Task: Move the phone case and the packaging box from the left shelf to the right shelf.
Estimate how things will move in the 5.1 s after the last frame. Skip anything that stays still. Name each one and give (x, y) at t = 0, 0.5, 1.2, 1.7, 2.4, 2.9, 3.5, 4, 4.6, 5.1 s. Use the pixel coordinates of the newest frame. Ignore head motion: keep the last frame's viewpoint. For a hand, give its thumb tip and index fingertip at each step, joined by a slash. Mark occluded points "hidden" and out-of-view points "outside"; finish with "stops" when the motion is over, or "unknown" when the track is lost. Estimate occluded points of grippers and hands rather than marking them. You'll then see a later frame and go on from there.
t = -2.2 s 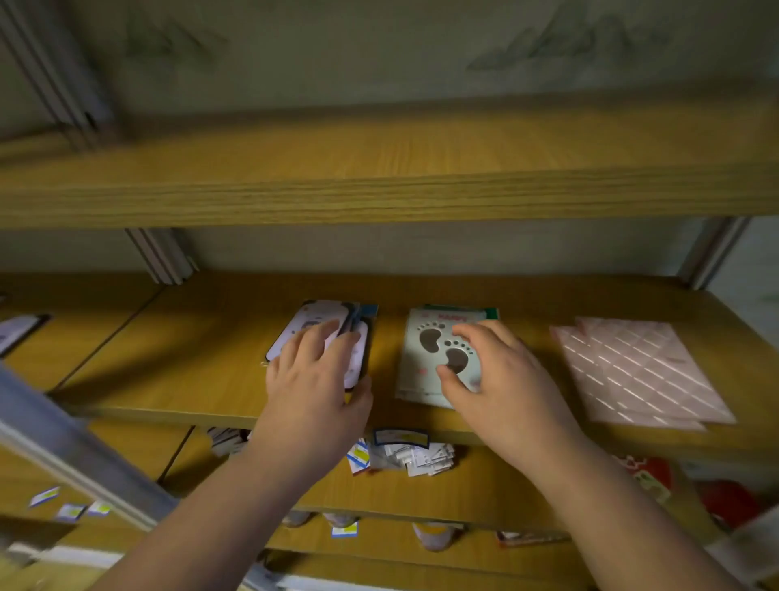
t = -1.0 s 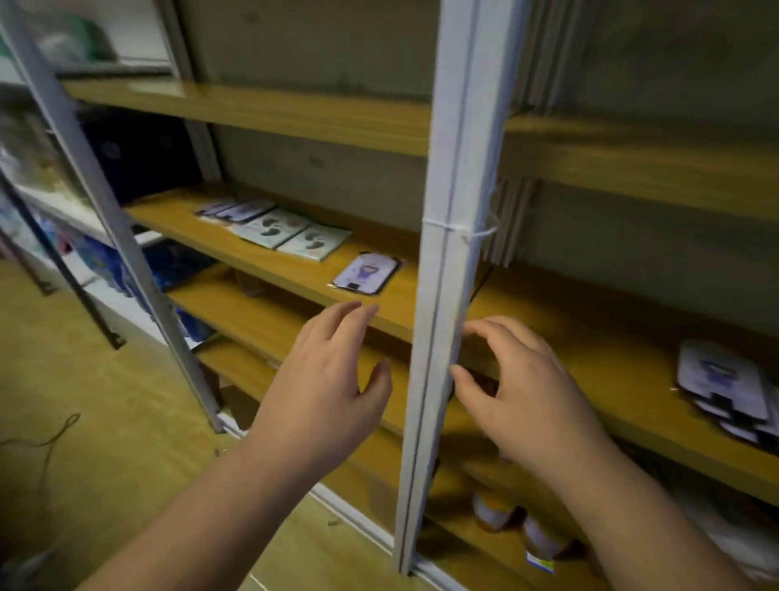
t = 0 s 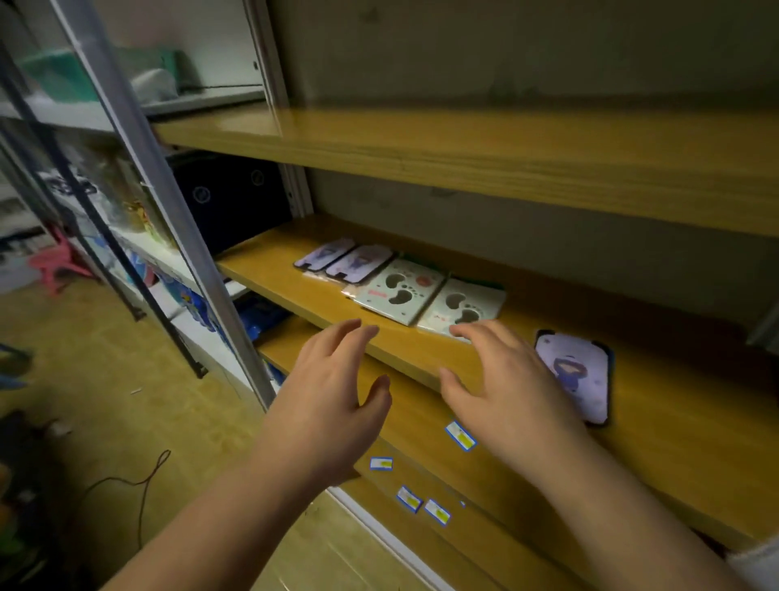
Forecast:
purple cartoon phone case: (359, 262) (359, 262) (367, 258) (352, 257) (333, 244) (345, 252) (392, 312) outside hidden outside
green footprint box with BEAR lettering: (399, 289) (399, 289) (399, 289) (399, 289) (384, 285) (411, 272) (526, 387) outside hidden hidden
left hand: (394, 377)/(378, 313) (353, 306)/(346, 271) (364, 271)/(359, 244) (338, 246)/(338, 237) (313, 239)/(319, 234) (326, 247)/(331, 242) (372, 320)/(377, 301) outside unknown
right hand: (439, 365)/(445, 318) (394, 307)/(406, 278) (378, 282)/(398, 261) (382, 292)/(424, 290) (349, 288)/(413, 278) (398, 271)/(399, 272) (527, 397)/(558, 401) unknown

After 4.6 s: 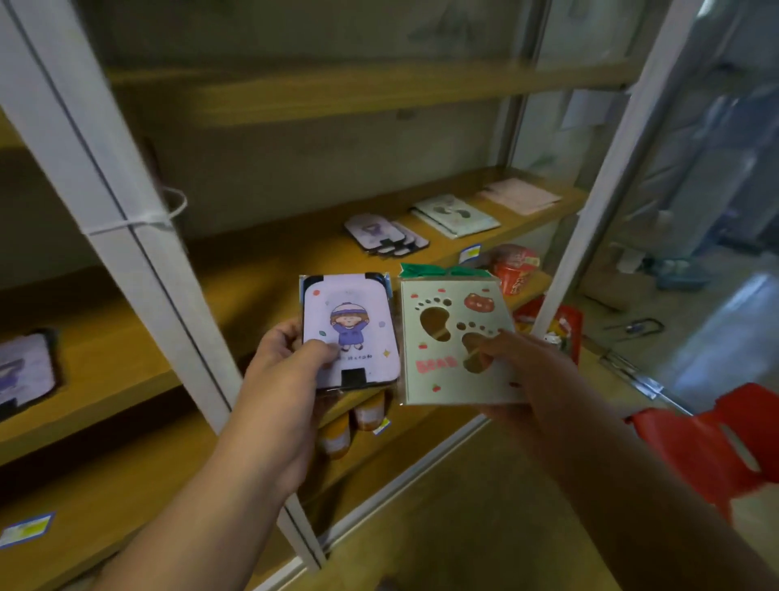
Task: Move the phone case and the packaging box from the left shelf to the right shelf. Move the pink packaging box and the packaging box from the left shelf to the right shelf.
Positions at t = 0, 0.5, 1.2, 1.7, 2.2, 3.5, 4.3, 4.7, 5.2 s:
purple cartoon phone case: (349, 329) (379, 232) (386, 225) stops
green footprint box with BEAR lettering: (458, 338) (467, 235) (460, 212) (469, 203) (455, 211) stops
left hand: (337, 341)/(322, 314) (375, 239)/(363, 214) (385, 217)/(382, 205) (442, 216)/(430, 202) (454, 213)/(437, 198) (323, 319)/(281, 294) outside outside outside
right hand: (469, 354)/(468, 333) (474, 243)/(472, 231) (469, 216)/(466, 212) (482, 192)/(478, 194) (480, 195)/(473, 192) (354, 283)/(327, 260) outside outside outside

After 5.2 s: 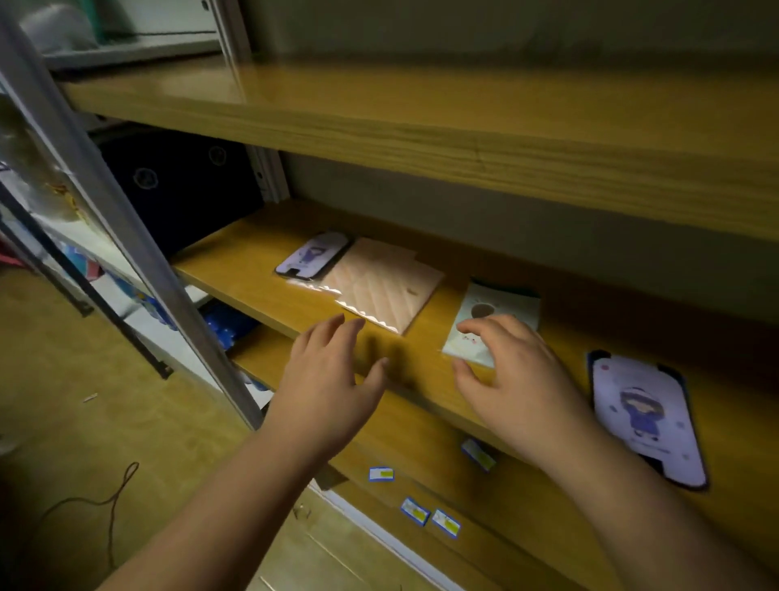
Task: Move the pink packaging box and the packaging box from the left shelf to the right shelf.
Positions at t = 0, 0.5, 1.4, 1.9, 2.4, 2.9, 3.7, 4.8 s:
pink quilted packaging box: (392, 290) (391, 290) (378, 267) (398, 275) (421, 298) outside hidden hidden
green footprint box with white bear: (493, 320) (493, 320) (490, 318) (478, 341) (573, 375) outside hidden hidden
left hand: (389, 358)/(363, 311) (388, 303)/(359, 261) (351, 271)/(354, 253) (369, 281)/(375, 266) (400, 318)/(410, 292) outside/(680, 560) unknown
right hand: (456, 356)/(456, 320) (420, 310)/(432, 284) (438, 330)/(513, 322) (466, 349)/(509, 342) (584, 396)/(589, 385) unknown

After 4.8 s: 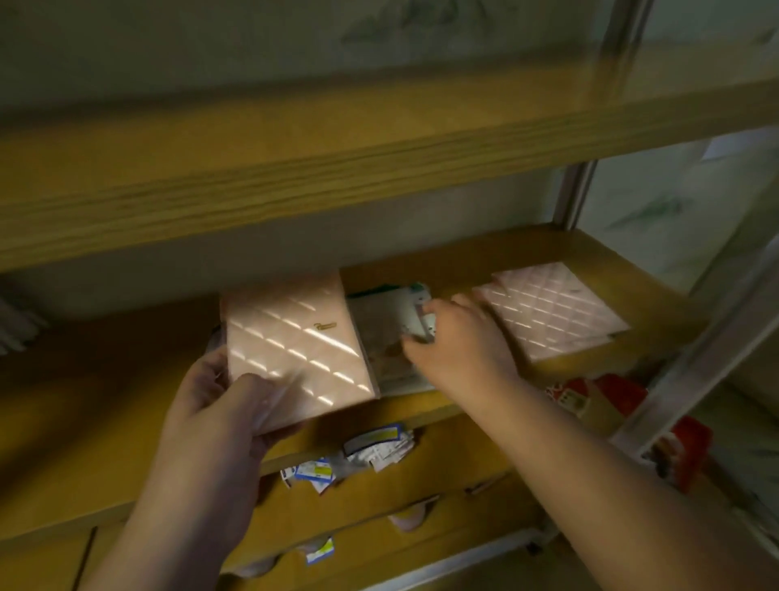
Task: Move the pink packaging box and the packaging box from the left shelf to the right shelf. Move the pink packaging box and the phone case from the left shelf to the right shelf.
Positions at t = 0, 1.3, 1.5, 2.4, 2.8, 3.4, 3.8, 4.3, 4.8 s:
pink quilted packaging box: (298, 349) (535, 303) stops
left hand: (277, 378)/(272, 351) (552, 319)/(536, 280) (497, 347)/(479, 294) outside outside outside outside outside outside
right hand: (400, 333)/(421, 309) (595, 336)/(595, 289) (527, 339)/(522, 292) outside outside outside outside outside outside

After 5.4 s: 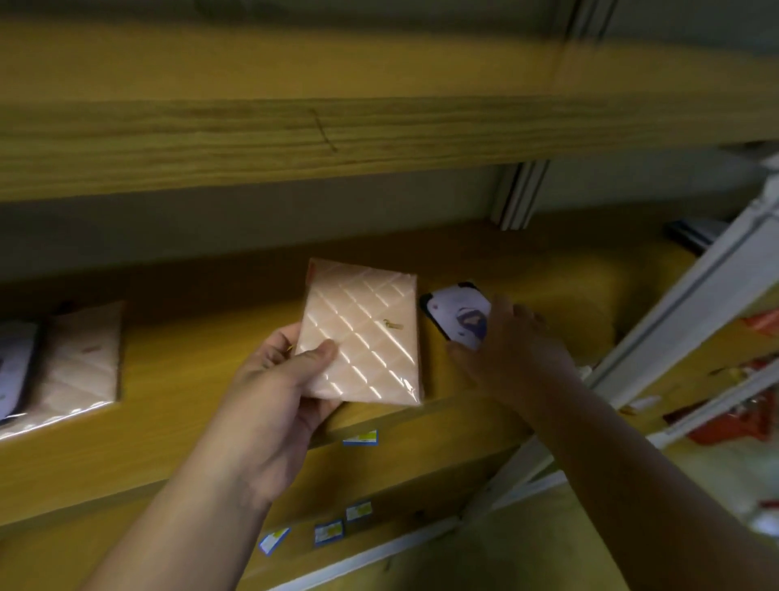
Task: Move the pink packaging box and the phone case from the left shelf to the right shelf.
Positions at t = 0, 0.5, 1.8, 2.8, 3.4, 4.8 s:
pink quilted packaging box: (362, 333) (412, 354) outside (765, 235) outside outside
purple cartoon phone case: (467, 319) (504, 360) outside outside outside outside
left hand: (333, 350)/(330, 324) (388, 371)/(375, 338) outside (749, 248)/(737, 239) outside outside
right hand: (444, 344)/(493, 305) (504, 352)/(523, 329) outside (761, 226)/(759, 228) outside outside

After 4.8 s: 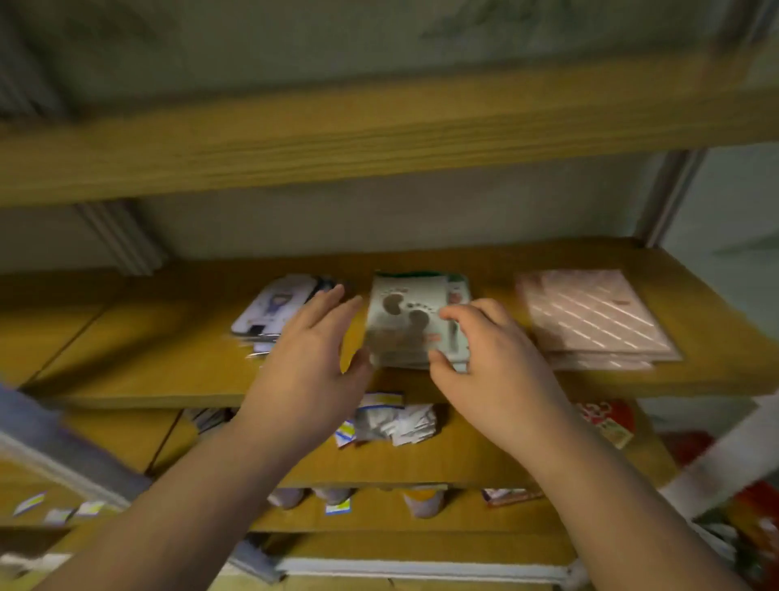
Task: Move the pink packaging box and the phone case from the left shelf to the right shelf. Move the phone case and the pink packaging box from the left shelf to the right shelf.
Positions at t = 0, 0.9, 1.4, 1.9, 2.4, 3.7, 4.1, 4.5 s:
left hand: (367, 348)/(357, 290) outside outside outside outside outside outside outside
right hand: (428, 347)/(437, 301) outside outside outside outside outside outside outside

